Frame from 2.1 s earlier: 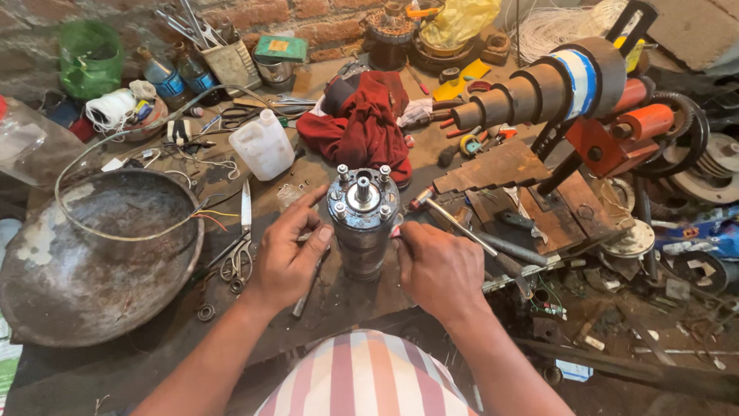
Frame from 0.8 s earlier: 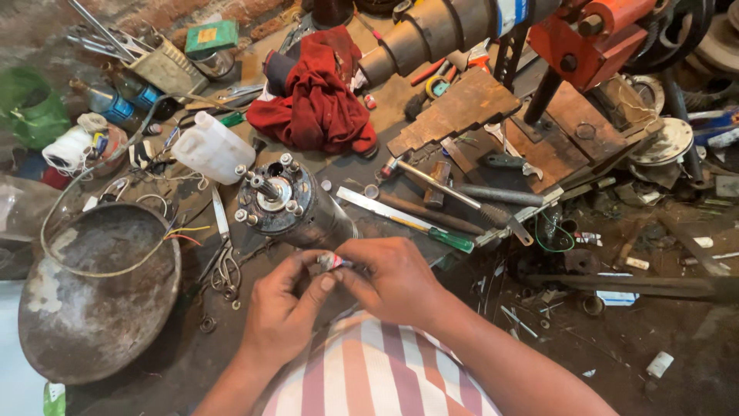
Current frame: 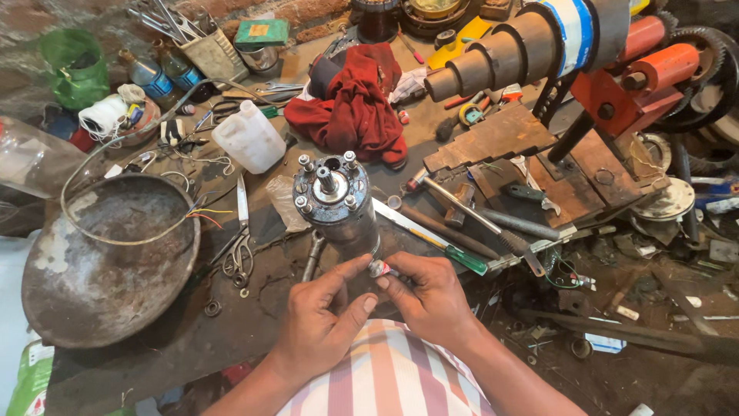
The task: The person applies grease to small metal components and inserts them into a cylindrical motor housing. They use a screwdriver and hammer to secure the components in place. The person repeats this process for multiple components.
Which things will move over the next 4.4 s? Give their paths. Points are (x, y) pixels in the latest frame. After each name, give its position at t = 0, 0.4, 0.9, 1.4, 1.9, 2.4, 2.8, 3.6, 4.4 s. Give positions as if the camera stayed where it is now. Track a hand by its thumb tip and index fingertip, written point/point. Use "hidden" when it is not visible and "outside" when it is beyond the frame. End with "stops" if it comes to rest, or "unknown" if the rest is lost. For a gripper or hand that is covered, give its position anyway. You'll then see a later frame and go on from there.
small grease tube: (383, 269) (396, 258) (422, 232) (424, 240) (425, 240) (434, 241) (429, 256) (461, 282) (553, 313)
left hand: (371, 300)/(365, 257) (364, 296)/(352, 244) (396, 274)/(364, 223) (334, 267)/(349, 220) (346, 277)/(354, 227) (336, 263)/(314, 227) (344, 259)/(322, 212) (348, 273)/(330, 226) (339, 180)/(341, 184)
right hand: (380, 280)/(379, 275) (394, 268)/(392, 260) (420, 245)/(417, 243) (421, 250)/(421, 252) (423, 251)/(421, 249) (432, 249)/(428, 249) (427, 266)/(426, 266) (458, 292)/(456, 287) (542, 313)/(546, 305)

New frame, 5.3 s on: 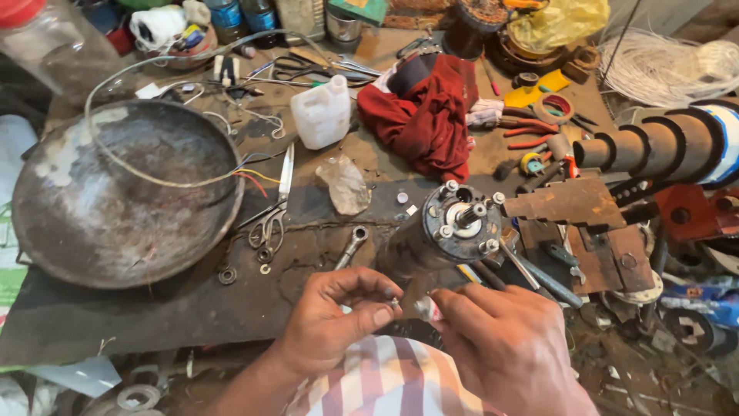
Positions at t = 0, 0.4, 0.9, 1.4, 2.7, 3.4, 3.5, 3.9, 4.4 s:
small grease tube: (430, 309) (418, 319) (425, 321) (427, 323) (432, 316) (437, 321) (438, 321) (438, 319) (439, 313)
small metal screw plug: (394, 303) (404, 318) (413, 314) (413, 312) (414, 308) (418, 309) (421, 309) (423, 310) (424, 297)
left hand: (385, 313)/(394, 296) (392, 330)/(400, 309) (406, 330)/(409, 309) (404, 319)/(410, 307) (404, 316)/(414, 309) (413, 314)/(418, 313) (414, 315)/(419, 315) (415, 317)/(419, 317) (413, 303)/(413, 304)
right hand: (437, 325)/(441, 302) (430, 330)/(428, 314) (453, 335)/(442, 313) (453, 337)/(444, 317) (455, 330)/(453, 321) (462, 335)/(457, 325) (465, 335)/(461, 330) (466, 335)/(462, 329) (452, 326)/(456, 322)

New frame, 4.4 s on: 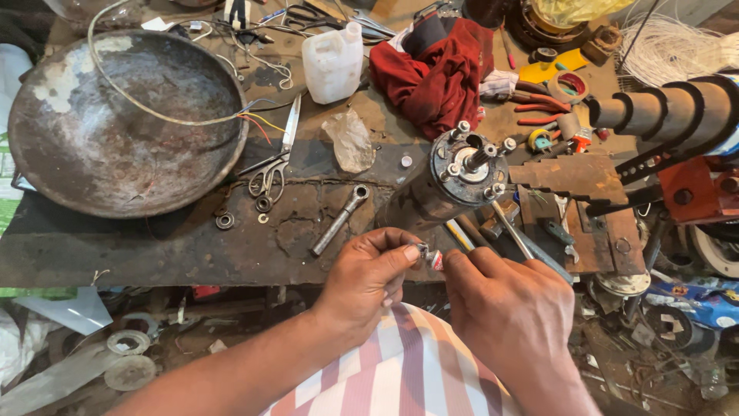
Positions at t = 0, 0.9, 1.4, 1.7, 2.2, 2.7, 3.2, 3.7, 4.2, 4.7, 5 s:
small grease tube: (436, 260) (441, 237) (444, 241) (445, 244) stops
small metal screw plug: (423, 248) (403, 248) (446, 264) (465, 271) (473, 263) (472, 255) (469, 263) (471, 267) (471, 270) (472, 283) (468, 291)
left hand: (411, 251)/(411, 252) (393, 250)/(392, 252) (435, 264)/(435, 266) (453, 269)/(453, 267) (455, 284)/(468, 259) (454, 284)/(467, 255) (458, 282)/(468, 256) (482, 309)/(472, 265) (483, 321)/(467, 262) (462, 291)/(454, 263) (462, 302)/(451, 264)
right hand: (449, 271)/(453, 267) (436, 237)/(445, 225) (450, 282)/(465, 248) (459, 281)/(470, 259) (464, 268)/(476, 251) (469, 263)/(484, 245) (464, 272)/(476, 257) (470, 274)/(482, 261) (467, 280)/(482, 267) (469, 289)/(487, 282) (465, 297)/(482, 287)

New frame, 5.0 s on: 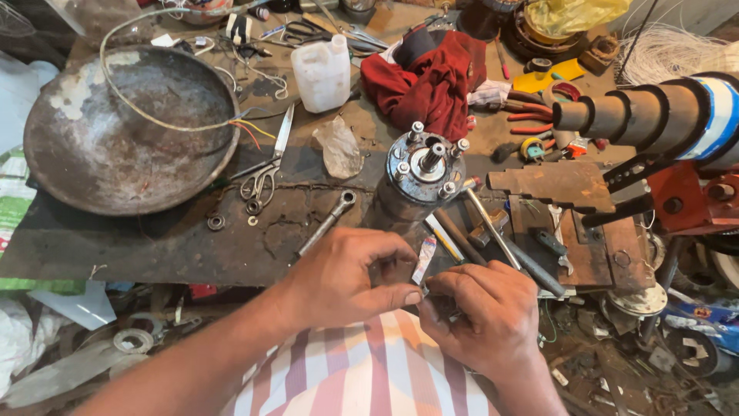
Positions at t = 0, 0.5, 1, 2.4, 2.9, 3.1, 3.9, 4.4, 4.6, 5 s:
small metal screw plug: (424, 291) (423, 300) (429, 252) (442, 205) (442, 206) (434, 210) hidden hidden hidden hidden
crumpled clear plastic bag: (338, 148) (338, 148) (338, 148) (338, 148) (338, 148) (338, 148) (338, 148) (332, 131) (330, 119) (324, 132)
left hand: (415, 301)/(410, 264) (408, 296)/(398, 261) (399, 282)/(395, 256) (478, 120)/(461, 121) (479, 128)/(462, 131) (471, 125)/(452, 130) (323, 169)/(328, 173) (356, 171)/(362, 165) (337, 155)/(336, 140) (381, 149)/(379, 147)
right hand: (423, 297)/(437, 287) (422, 307)/(437, 295) (424, 259)/(440, 253) (444, 208)/(454, 200) (443, 210)/(454, 205) (435, 212)/(442, 209) (452, 247)/(455, 240) (475, 308)/(476, 302) (482, 327)/(484, 320) (501, 352)/(506, 344)

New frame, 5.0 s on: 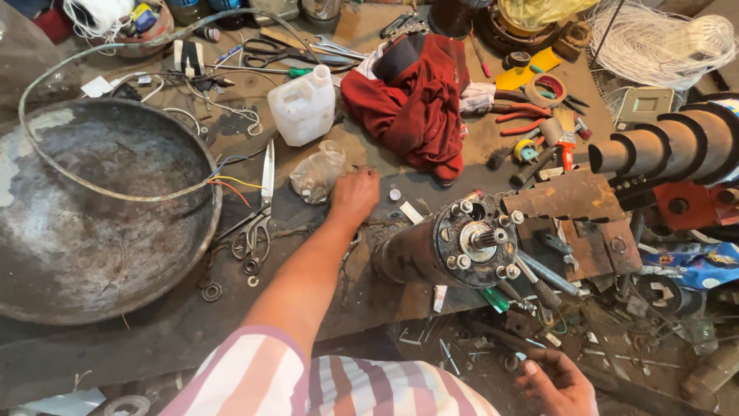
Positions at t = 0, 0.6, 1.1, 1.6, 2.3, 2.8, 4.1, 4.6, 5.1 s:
green-handled screwdriver with yellow shaft: (487, 294) (487, 294) (487, 294) (487, 294) (487, 294) (487, 294) (469, 268) (522, 346) (519, 349)
small dark washer: (359, 189) (350, 200) (342, 209) (415, 341) (460, 264) (461, 264) hidden hidden hidden
left hand: (375, 174)/(372, 170) (366, 176)/(363, 174) (360, 226)/(351, 215) (404, 343)/(408, 305) (456, 277)/(496, 219) (453, 275)/(488, 210) (454, 274)/(482, 213) stops
right hand: (527, 360)/(527, 349) (521, 366)/(522, 355) (479, 358)/(481, 335) (440, 364)/(435, 346) (466, 277)/(474, 265) (466, 273)/(474, 262) (476, 286)/(483, 278) (543, 382)/(548, 349) (535, 382)/(544, 353)

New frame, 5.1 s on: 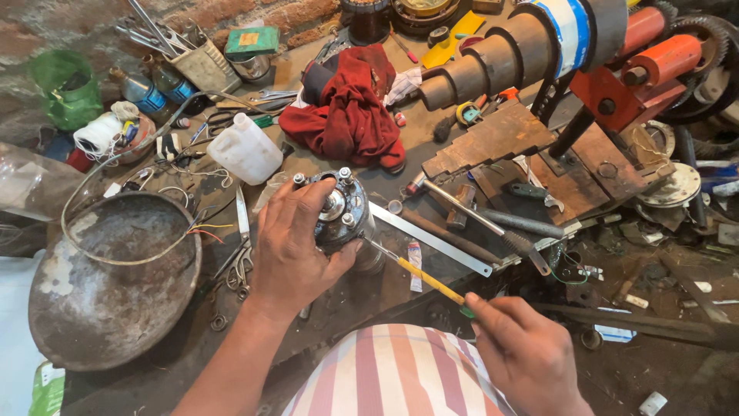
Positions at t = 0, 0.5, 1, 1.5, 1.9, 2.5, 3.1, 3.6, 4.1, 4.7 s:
green-handled screwdriver with yellow shaft: (457, 299) (462, 306) (467, 302) (469, 306) (473, 304) (475, 301) (483, 290) (475, 285) stops
left hand: (354, 245)/(328, 182) (357, 241)/(331, 179) (362, 246)/(338, 180) (364, 245)/(339, 177) (363, 243)/(337, 178) (364, 181)/(371, 168) (362, 191)/(371, 177) (348, 192)/(364, 174) stops
right hand: (477, 327)/(472, 295) (470, 330)/(486, 315) (476, 324)/(491, 314) (481, 318)/(493, 309) (483, 321)/(501, 313) (522, 337)/(535, 320) (539, 320)/(528, 323) (510, 327)/(526, 310) (520, 317)/(528, 310) (522, 332)/(543, 315)

